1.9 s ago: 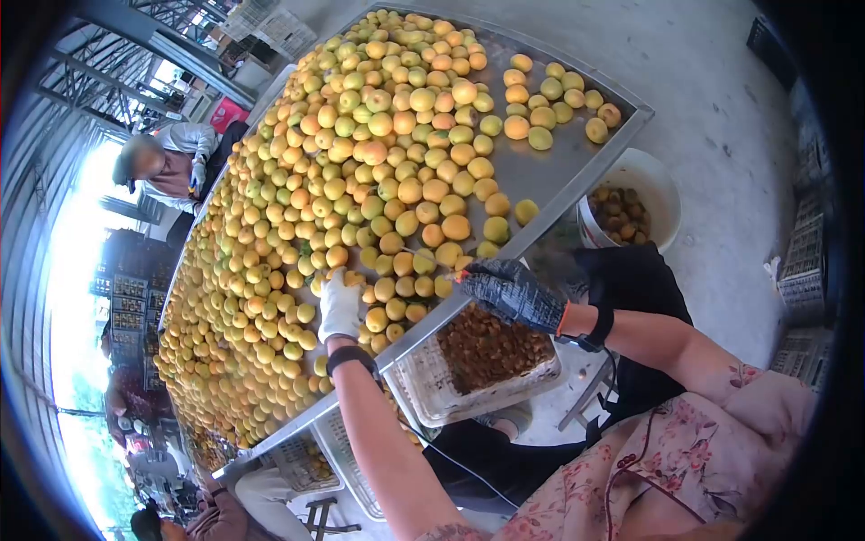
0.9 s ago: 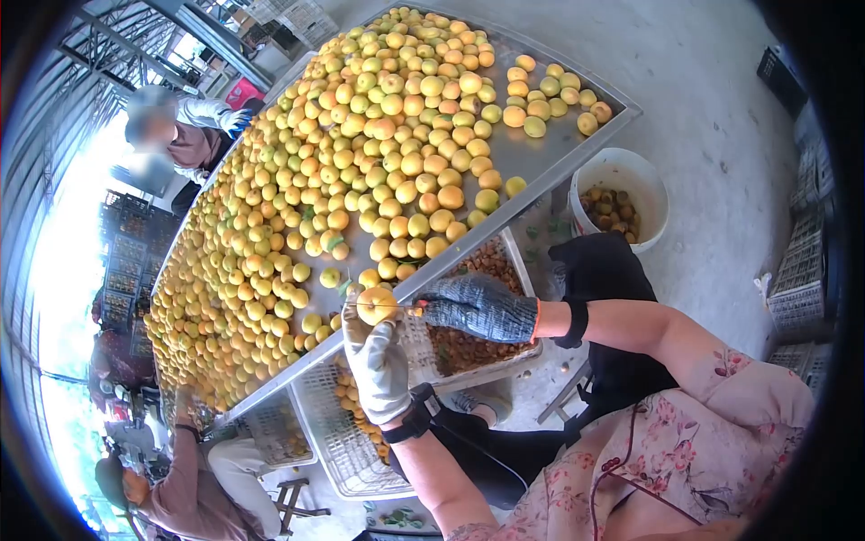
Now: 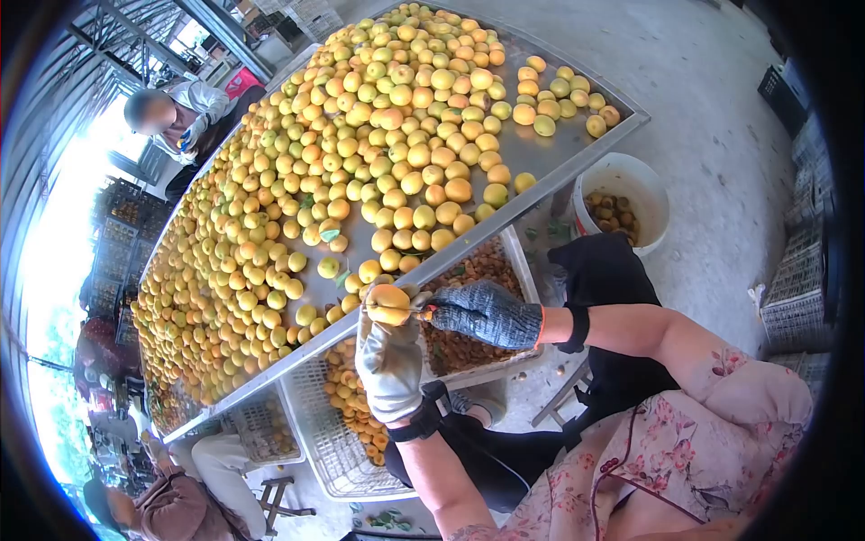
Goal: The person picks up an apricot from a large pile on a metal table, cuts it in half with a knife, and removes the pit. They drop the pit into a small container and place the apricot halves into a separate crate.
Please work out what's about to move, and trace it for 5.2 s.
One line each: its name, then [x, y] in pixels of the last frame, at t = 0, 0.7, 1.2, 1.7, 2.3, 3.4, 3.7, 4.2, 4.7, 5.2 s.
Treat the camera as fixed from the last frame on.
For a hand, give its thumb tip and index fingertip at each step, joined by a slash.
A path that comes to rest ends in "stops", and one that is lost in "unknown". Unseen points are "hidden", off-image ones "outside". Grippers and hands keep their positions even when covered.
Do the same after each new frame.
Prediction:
curved knife with red handle: [423, 312] [420, 300] [420, 297] [423, 292] [438, 289] [426, 236] [403, 293] [420, 329] [414, 272] [456, 203]
orange-yellow apricot: [388, 304] [378, 287] [379, 280] [395, 285] [356, 297] [425, 332] [396, 350] [349, 371] [423, 313] [436, 318]
left hand: [372, 326]/[374, 288] [343, 312]/[374, 276] [380, 302]/[371, 277] [387, 300]/[396, 281] [335, 314]/[360, 283] [396, 315]/[443, 316] [364, 347]/[396, 329] [330, 388]/[339, 360] [425, 319]/[414, 308] [420, 306]/[431, 293]
right hand: [438, 321]/[426, 308] [432, 308]/[428, 297] [430, 302]/[426, 292] [431, 304]/[434, 294] [447, 298]/[445, 292] [432, 298]/[421, 267] [404, 323]/[396, 312] [422, 340]/[431, 329] [413, 295]/[403, 293] [446, 222]/[444, 239]

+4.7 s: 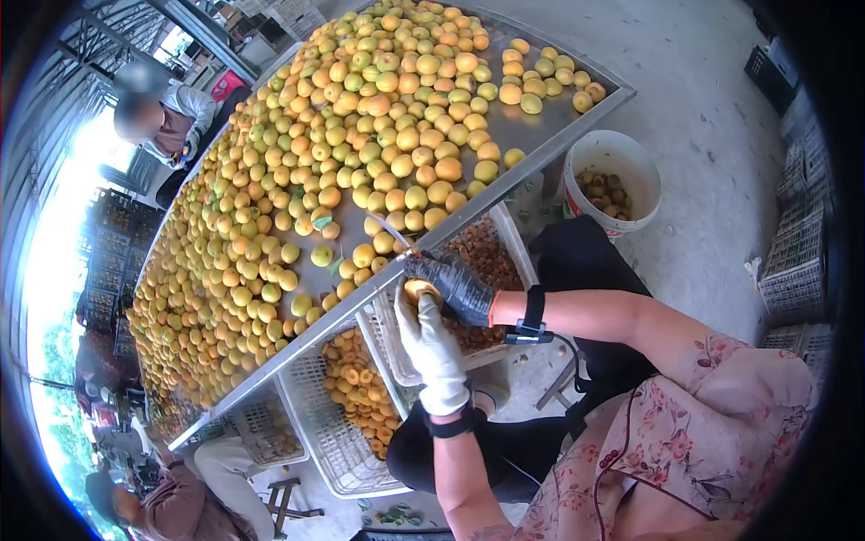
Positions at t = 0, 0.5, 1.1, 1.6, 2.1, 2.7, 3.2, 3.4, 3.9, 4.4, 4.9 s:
curved knife with red handle: [408, 248] [447, 172] [443, 186] [459, 169] [438, 213] [454, 200] [455, 210] [449, 229] [431, 253] [425, 274] [425, 260]
orange-yellow apricot: [420, 289] [433, 292] [447, 278] [450, 281] hidden hidden hidden hidden hidden hidden hidden
greenish-yellow apricot: hidden hidden hidden hidden hidden hidden [348, 227] [376, 223] [375, 249] [376, 259] [392, 250]
left hand: [423, 294]/[411, 285] [417, 279]/[426, 267] [414, 267]/[435, 243] [421, 262]/[443, 275] [428, 263]/[428, 249] [332, 288]/[311, 288] [351, 232]/[341, 220] [366, 233]/[363, 211] [365, 275]/[365, 244] [366, 276]/[367, 246] [384, 257]/[388, 245]
right hand: [409, 271]/[399, 271] [438, 191]/[437, 208] [424, 203]/[414, 190] [442, 183]/[453, 206] [429, 232]/[433, 227] [454, 208]/[444, 215] [463, 217]/[458, 221] [459, 237]/[451, 236] [443, 267]/[429, 257] [437, 283]/[427, 277] [434, 263]/[425, 273]

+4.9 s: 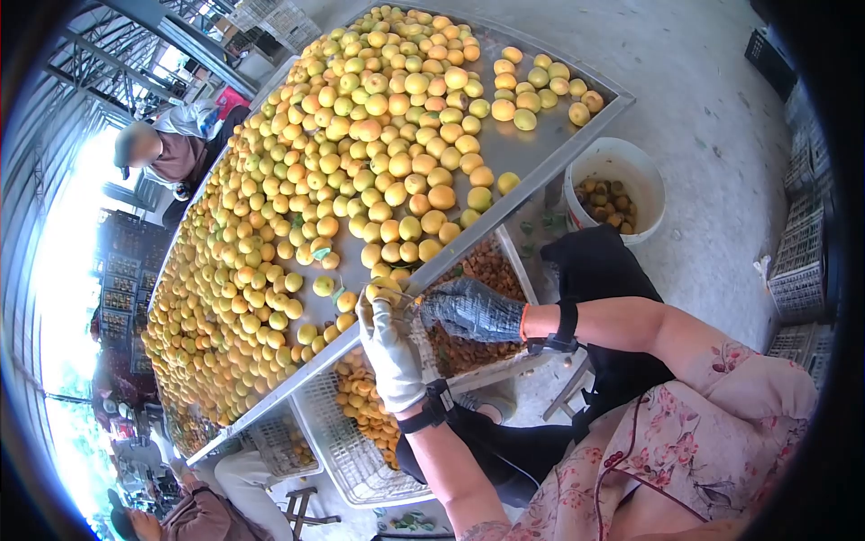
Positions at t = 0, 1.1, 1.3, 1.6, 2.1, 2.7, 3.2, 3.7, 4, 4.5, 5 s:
curved knife with red handle: [415, 302] [400, 311] [407, 306] [409, 309] [412, 312] [403, 296] [395, 283] [382, 271] [382, 266] [298, 294] [372, 237]
greenish-yellow apricot: [383, 293] [372, 302] [377, 296] [383, 300] [377, 301] [411, 293] [397, 314] [382, 336] [355, 369] [357, 380] [395, 336]
left hand: [375, 303]/[379, 287] [358, 315]/[379, 288] [364, 309]/[378, 288] [370, 309]/[384, 287] [355, 316]/[382, 291] [411, 310]/[383, 300] [384, 321]/[385, 309] [359, 329]/[387, 316] [323, 368]/[357, 350] [333, 374]/[351, 365] [364, 334]/[375, 319]
right hand: [424, 305]/[416, 314] [410, 316]/[400, 306] [417, 316]/[409, 311] [417, 316]/[412, 320] [420, 323]/[423, 318] [427, 271]/[411, 266] [393, 294]/[390, 290] [381, 296]/[383, 291] [388, 286]/[377, 287] [290, 319]/[295, 326] [358, 259]/[356, 269]

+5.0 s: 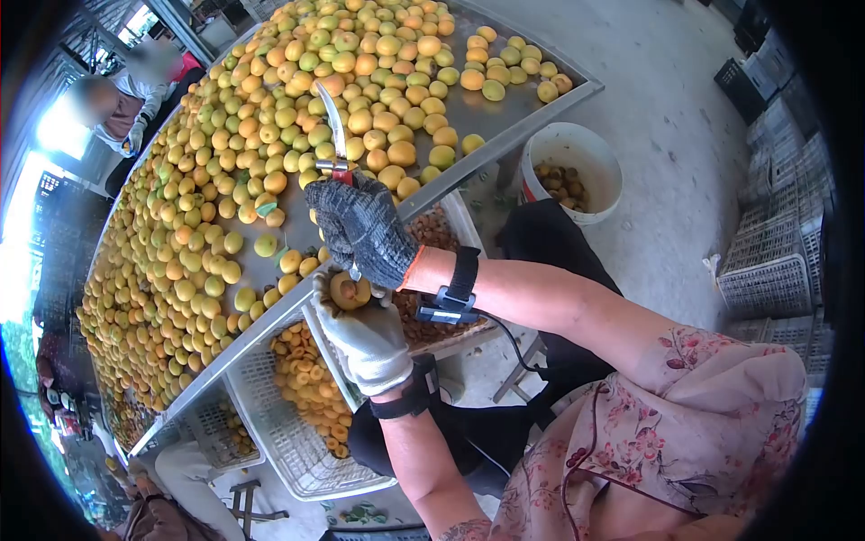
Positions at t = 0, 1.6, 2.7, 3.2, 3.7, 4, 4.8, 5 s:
curved knife with red handle: [339, 162] [369, 144] [379, 143] [395, 136] [359, 237] [349, 257] [341, 263] [343, 262]
greenish-yellow apricot: [350, 289] [384, 268] hidden hidden hidden hidden hidden hidden
yellow apricot: hidden hidden hidden [293, 191] [310, 226] [299, 246] [311, 251] [308, 254]
left hand: [315, 285]/[328, 268] [348, 251]/[367, 252] [291, 250]/[278, 244] [298, 197]/[289, 188] [306, 248]/[283, 222] [294, 261]/[288, 236] [309, 257]/[300, 235] [289, 263]/[311, 246]
right hand: [320, 186]/[317, 197] [357, 171]/[359, 182] [379, 149]/[372, 161] [398, 145]/[387, 156] [373, 246]/[363, 244] [364, 264]/[352, 252] [353, 267]/[346, 264] [359, 273]/[348, 264]

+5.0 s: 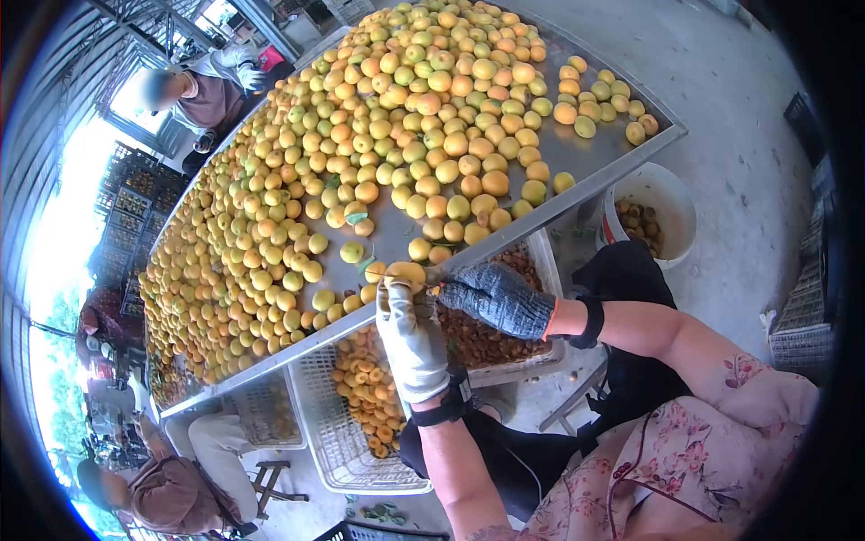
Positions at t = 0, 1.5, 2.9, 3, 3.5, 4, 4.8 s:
curved knife with red handle: [435, 288] [439, 285] [417, 266] [415, 275] [490, 184] [490, 191] [485, 191]
yellow apricot: [404, 277] [404, 269] [432, 312] [425, 322] [442, 314] [469, 300] [463, 308]
left hand: [385, 284]/[406, 268] [384, 283]/[409, 257] [341, 355]/[343, 347] [386, 328]/[395, 310] [421, 297]/[439, 295] [416, 291]/[446, 261] [424, 288]/[444, 272]
right hand: [449, 300]/[439, 289] [448, 292]/[453, 291] [425, 279]/[416, 290] [418, 282]/[412, 294] [472, 209]/[474, 230] [464, 208]/[458, 206] [461, 210]/[459, 220]

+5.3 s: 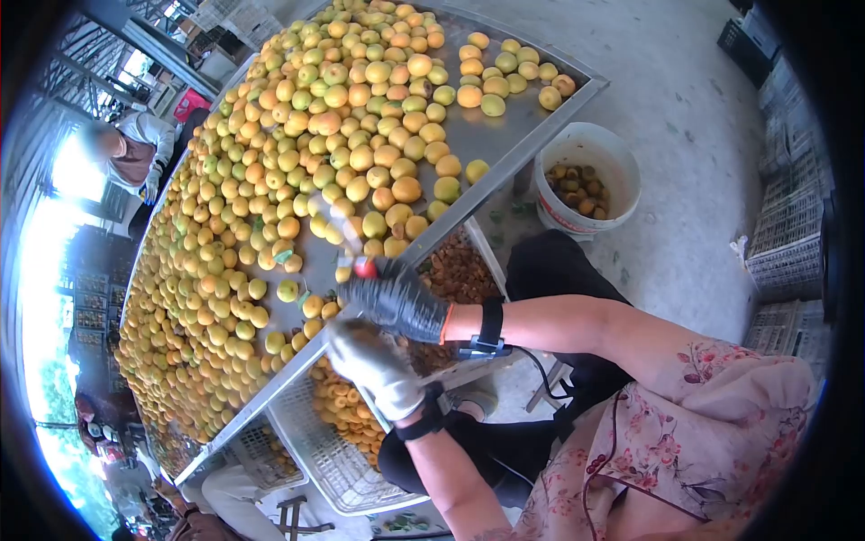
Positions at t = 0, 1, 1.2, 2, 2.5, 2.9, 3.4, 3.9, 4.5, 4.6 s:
curved knife with red handle: [359, 257] [395, 160] [351, 235] [355, 328] [359, 353] [350, 339] [360, 340] [358, 341] [382, 348] [375, 324]
orange apricot: hidden hidden [351, 286] [300, 350] [311, 349] [320, 336] [328, 338] [327, 333] [306, 343] [299, 353]
left hand: [335, 324]/[343, 323] [270, 385]/[266, 382] [307, 403]/[294, 388] [303, 372]/[287, 336] [313, 366]/[299, 336] [314, 351]/[311, 330] [312, 352]/[333, 328] [312, 347]/[331, 316] [290, 362]/[304, 329] [282, 369]/[295, 336]
right hand: [345, 287]/[350, 290] [396, 177]/[387, 169] [376, 261]/[370, 271] [364, 338]/[352, 319] [373, 364]/[363, 348] [359, 348]/[351, 337] [368, 350]/[372, 342] [361, 343]/[361, 341] [393, 357]/[391, 344] [380, 332]/[377, 328]

